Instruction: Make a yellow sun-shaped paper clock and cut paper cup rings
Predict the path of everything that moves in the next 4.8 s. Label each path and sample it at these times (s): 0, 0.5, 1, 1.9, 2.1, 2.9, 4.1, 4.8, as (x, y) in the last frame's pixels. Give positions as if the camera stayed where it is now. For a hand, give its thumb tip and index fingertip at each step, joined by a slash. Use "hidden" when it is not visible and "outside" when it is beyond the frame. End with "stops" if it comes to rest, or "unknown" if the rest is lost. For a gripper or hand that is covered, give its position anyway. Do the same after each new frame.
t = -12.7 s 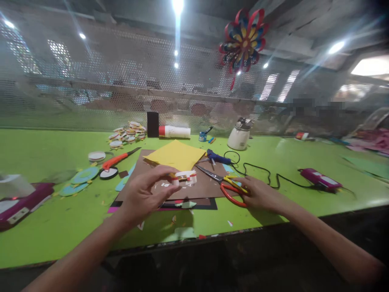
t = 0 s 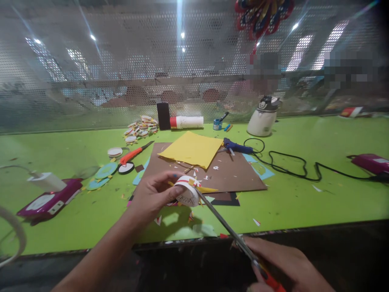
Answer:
scissors with red and yellow handles: hidden (282, 244) (299, 209) (235, 176) (246, 171) stops
white paper cup base craft with yellow points: (187, 191) (184, 180) (184, 171) (177, 177) (178, 187) (183, 171) (190, 154) (198, 163)
left hand: (187, 188)/(186, 181) (188, 170)/(186, 170) (191, 165)/(192, 166) (187, 167)/(192, 169) (186, 178)/(192, 169) (174, 140)/(178, 148) (188, 156)/(189, 157) (195, 166)/(200, 163)

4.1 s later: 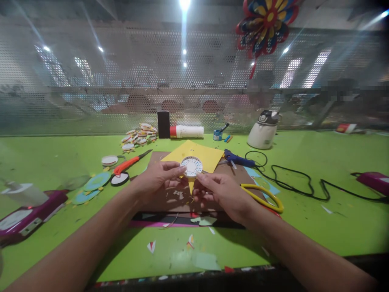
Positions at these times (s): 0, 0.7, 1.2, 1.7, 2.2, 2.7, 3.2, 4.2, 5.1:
white paper cup base craft with yellow points: (191, 167) (200, 178) (206, 187) (196, 168) (192, 162) (192, 160) (194, 163) (192, 162) (192, 176)
left hand: (189, 170)/(190, 170) (197, 182)/(202, 178) (202, 189)/(206, 186) (193, 172)/(193, 171) (188, 167)/(190, 164) (188, 165)/(190, 163) (188, 167)/(191, 163) (189, 167)/(191, 163) (188, 160)/(193, 170)
right hand: (196, 174)/(195, 189) (211, 158)/(208, 167) (211, 161)/(211, 167) (212, 155)/(202, 174) (191, 182)/(193, 187) (191, 185)/(195, 190) (192, 183)/(192, 187) (206, 179)/(203, 179) (199, 171)/(196, 177)

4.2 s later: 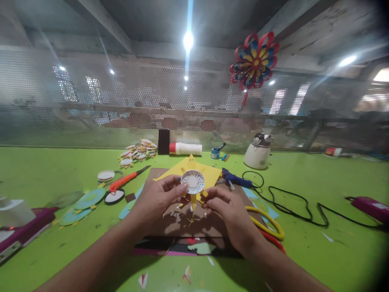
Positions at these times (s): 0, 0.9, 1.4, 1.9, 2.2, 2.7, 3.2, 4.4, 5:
white paper cup base craft with yellow points: (192, 182) (191, 196) (191, 197) (193, 195) (195, 192) (201, 188) (201, 190) (194, 187) (194, 188)
left hand: (188, 186)/(190, 182) (188, 180)/(193, 190) (188, 182)/(189, 188) (180, 177)/(187, 183) (184, 185)/(182, 168) (195, 202)/(196, 178) (192, 201)/(196, 178) (191, 186)/(198, 190) (188, 185)/(198, 190)
right hand: (205, 199)/(202, 199) (199, 192)/(195, 197) (200, 194)/(196, 199) (201, 192)/(196, 196) (204, 189)/(201, 194) (210, 185)/(206, 189) (208, 186)/(207, 195) (205, 187)/(202, 198) (198, 201)/(197, 208)

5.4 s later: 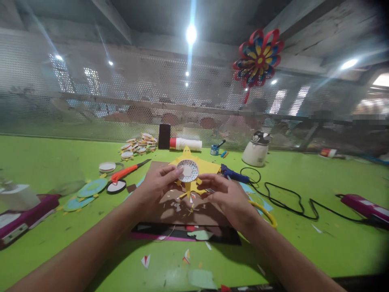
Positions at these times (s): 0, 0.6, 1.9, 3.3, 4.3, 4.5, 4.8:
white paper cup base craft with yellow points: (187, 171) (184, 174) (170, 167) (165, 165) (185, 179) stops
left hand: (187, 169)/(190, 173) (186, 173)/(185, 177) (169, 170)/(169, 167) (164, 164)/(166, 162) (187, 184)/(183, 178) (185, 182)/(180, 177) (183, 181)/(182, 178)
right hand: (206, 197)/(200, 180) (203, 182)/(202, 185) (199, 189)/(200, 202) (197, 194)/(198, 207) (198, 195)/(196, 203) (201, 189)/(197, 190) (199, 193)/(196, 197)

